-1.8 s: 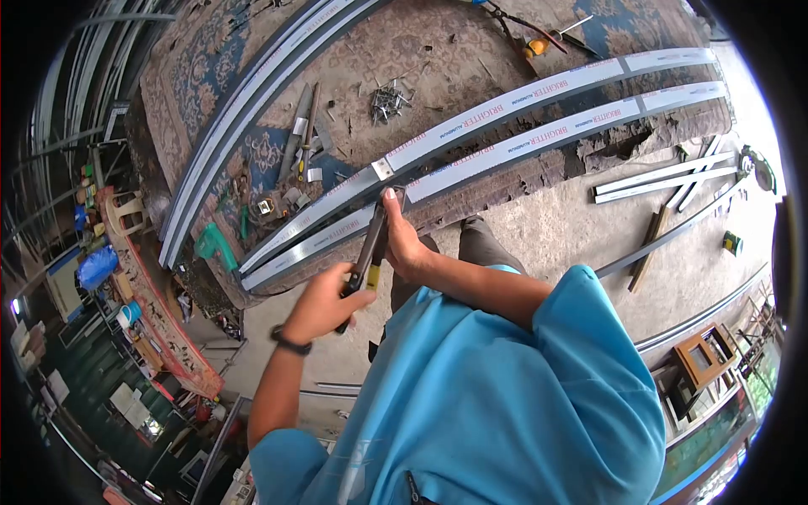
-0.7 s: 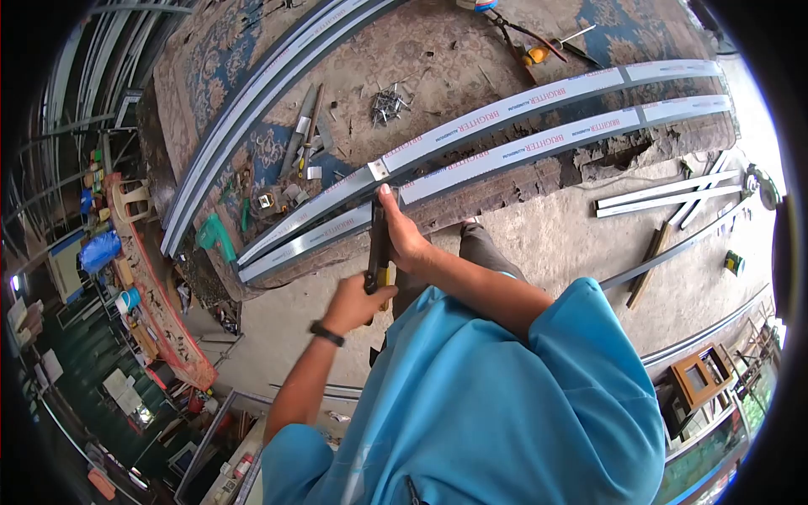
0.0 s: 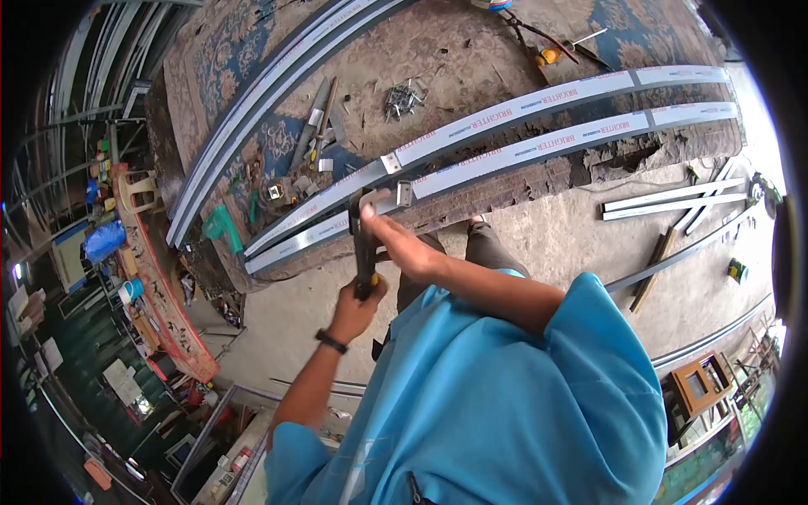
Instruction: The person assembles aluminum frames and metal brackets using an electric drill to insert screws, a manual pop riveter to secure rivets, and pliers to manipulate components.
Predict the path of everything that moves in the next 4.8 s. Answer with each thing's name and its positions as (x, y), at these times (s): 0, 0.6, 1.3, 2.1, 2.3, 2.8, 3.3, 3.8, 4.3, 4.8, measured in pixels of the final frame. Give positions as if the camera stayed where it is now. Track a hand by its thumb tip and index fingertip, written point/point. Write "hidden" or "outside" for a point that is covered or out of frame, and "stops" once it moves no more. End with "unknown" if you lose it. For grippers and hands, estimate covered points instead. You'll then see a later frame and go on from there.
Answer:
pop riveter with yellow grip: (364, 246) (247, 193) (278, 176) stops
left hand: (385, 287)/(379, 289) (249, 226)/(241, 223) (399, 213)/(390, 199) (392, 217)/(386, 204) (402, 217)/(393, 206) (404, 222)/(397, 207) (391, 224)/(380, 211) (397, 226)/(388, 210) (404, 224)/(397, 206) (398, 212)/(388, 205)
right hand: (370, 209)/(359, 231) (409, 211)/(400, 180) (412, 209)/(396, 180) stops

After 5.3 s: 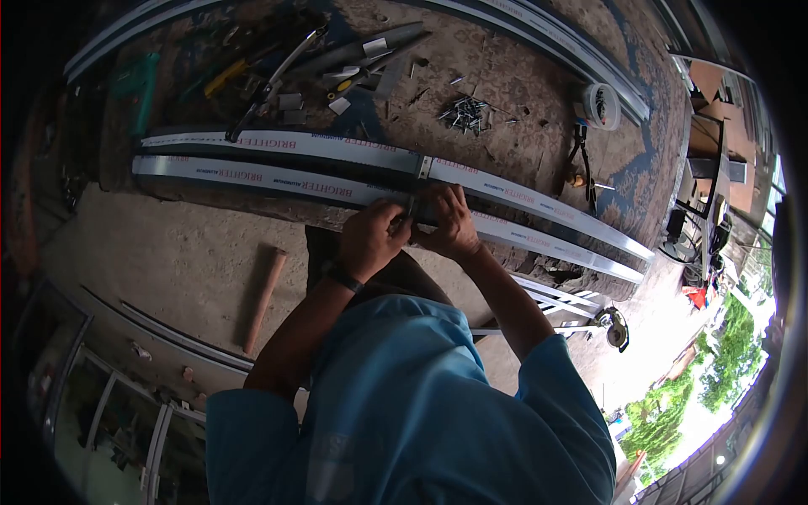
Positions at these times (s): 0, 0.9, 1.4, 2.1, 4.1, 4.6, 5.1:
green electric drill: (136, 78) (138, 75) (126, 80) (414, 255) (456, 258) (464, 267) (208, 238)
left hand: (408, 221)/(403, 213) (155, 99)/(130, 79) (137, 91)/(131, 88) (402, 324)/(404, 228) (430, 310)/(444, 243) (457, 323)/(472, 245) (166, 390)/(187, 169)

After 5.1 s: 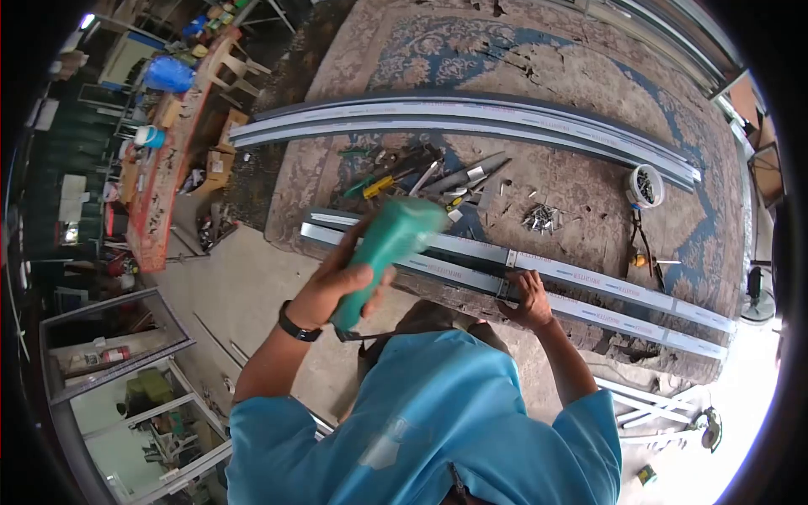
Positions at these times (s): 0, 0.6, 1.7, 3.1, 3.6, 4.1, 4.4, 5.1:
pop riveter with yellow grip: (407, 173) (407, 173) (396, 156) (479, 299) (492, 296) (496, 301) (476, 313) (462, 311)
green electric drill: (389, 246) (308, 166) stops
left hand: (367, 271)/(384, 220) (333, 181)/(317, 157) (394, 176)/(386, 167) (489, 311)/(487, 280) (491, 310)/(495, 286) (487, 312)/(491, 293) (463, 338)/(459, 317) (440, 343)/(429, 332)
right hand: (501, 302)/(508, 274) (511, 247)/(530, 227) (542, 194)/(541, 196) (516, 305)/(526, 296) (497, 319)/(504, 312) (517, 303)/(491, 305) (517, 293)/(486, 294) (513, 289)/(487, 294)

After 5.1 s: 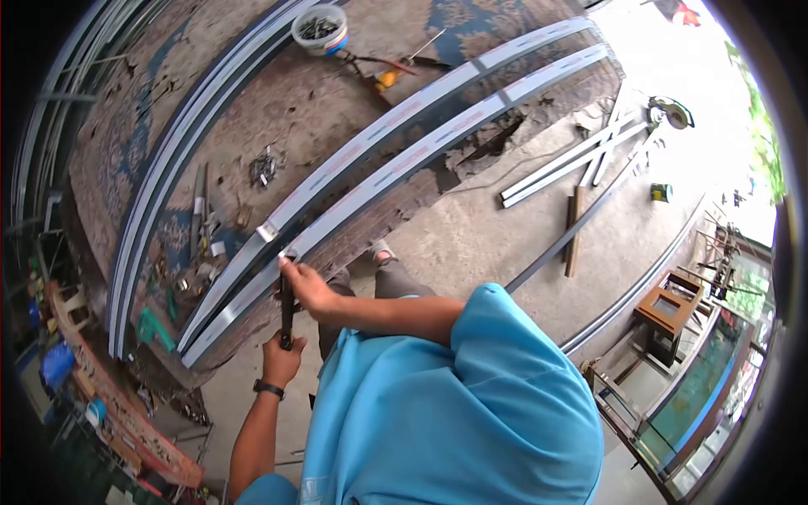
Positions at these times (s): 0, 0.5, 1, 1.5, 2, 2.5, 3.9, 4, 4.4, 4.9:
pop riveter with yellow grip: (287, 307) (285, 307) (288, 302) (288, 306) (250, 300) (205, 190) (235, 166) stops
green electric drill: (153, 328) (153, 328) (153, 328) (153, 328) (153, 328) (153, 328) (123, 387) (116, 394) (116, 355) (148, 310)
long aluminum profile with printed film: (372, 187) (372, 187) (372, 187) (372, 187) (372, 187) (372, 187) (231, 320) (243, 301) (260, 288) (244, 299)
long aluminum profile with printed film: (347, 154) (347, 154) (347, 154) (347, 154) (347, 154) (347, 154) (197, 320) (195, 310) (191, 311) (173, 318)
left hand: (307, 342)/(292, 343) (303, 344)/(292, 342) (301, 336)/(289, 340) (299, 344)/(277, 325) (262, 344)/(246, 345) (217, 226)/(210, 219) (140, 388)/(122, 395) (136, 396)/(116, 401) (145, 367)/(110, 364) (172, 325)/(139, 312)
right hand: (282, 256)/(280, 278) (278, 257)/(276, 275) (281, 257)/(276, 279) (281, 258)/(278, 277) (232, 275)/(234, 276) (253, 241)/(262, 213) (306, 263)/(258, 229) (278, 288)/(232, 254) (238, 328)/(203, 306) (321, 244)/(279, 192)

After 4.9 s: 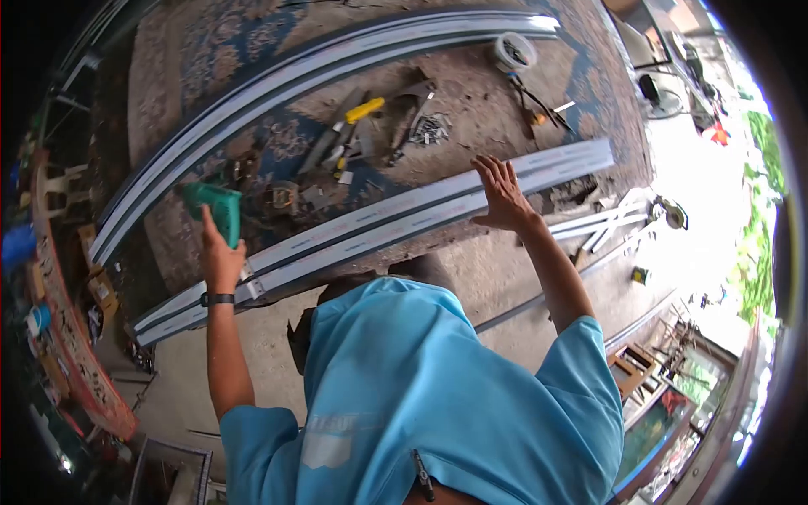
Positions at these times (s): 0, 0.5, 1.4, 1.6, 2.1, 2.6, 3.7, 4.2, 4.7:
green-handled pliers: (239, 186) (239, 186) (239, 186) (239, 186) (239, 186) (239, 186) (239, 186) (248, 165) (355, 88)
left hand: (238, 240)/(202, 204) (360, 234)/(346, 183) (411, 203)/(393, 195) (401, 188)/(389, 187) (338, 144)/(335, 140) (345, 119)/(343, 115) (324, 150)/(307, 135) (246, 186)/(228, 155) (359, 94)/(330, 57)
right hand: (476, 217)/(474, 160) (519, 199)/(504, 155) (544, 228)/(545, 217) (581, 285)/(575, 272) (573, 283)/(574, 272) (586, 243)/(583, 240) (560, 200)/(557, 193) (555, 207)/(550, 205) (513, 155)/(507, 157)

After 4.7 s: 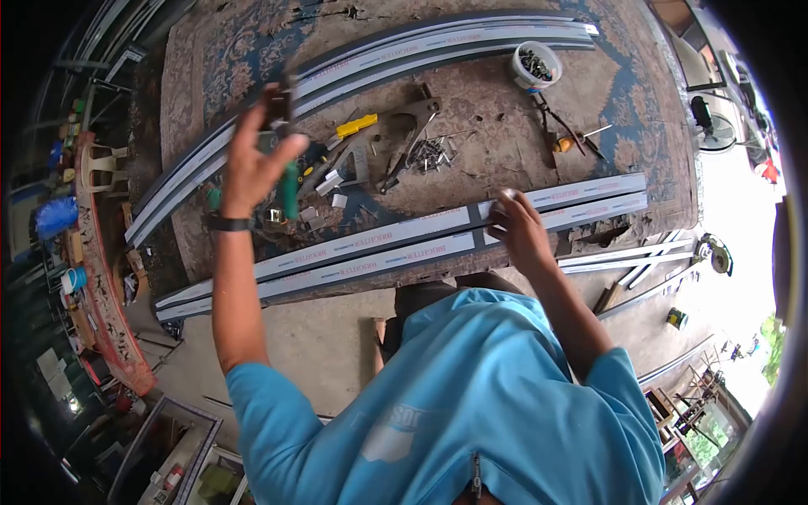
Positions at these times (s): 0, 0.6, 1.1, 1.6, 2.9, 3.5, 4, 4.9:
green-handled pliers: (284, 145) (490, 239) (490, 250) (491, 248) (502, 266) (498, 266) (501, 262) (501, 274)
small white aluminum piece: (508, 194) (496, 199) (531, 200) (526, 201) (539, 231) (536, 237) (535, 222) (546, 223)
left hand: (302, 142)/(282, 102) (480, 281)/(476, 232) (464, 290)/(460, 249) (464, 291)/(464, 246) (463, 297)/(473, 262) (467, 298)/(469, 263) (479, 311)/(479, 273) (475, 321)/(478, 274)
right hand: (505, 195)/(497, 196) (495, 201)/(487, 202) (535, 200)/(530, 200) (528, 200)/(526, 201) (540, 233)/(528, 263) (533, 241)/(524, 265) (556, 228)/(532, 218) (540, 234)/(535, 213)

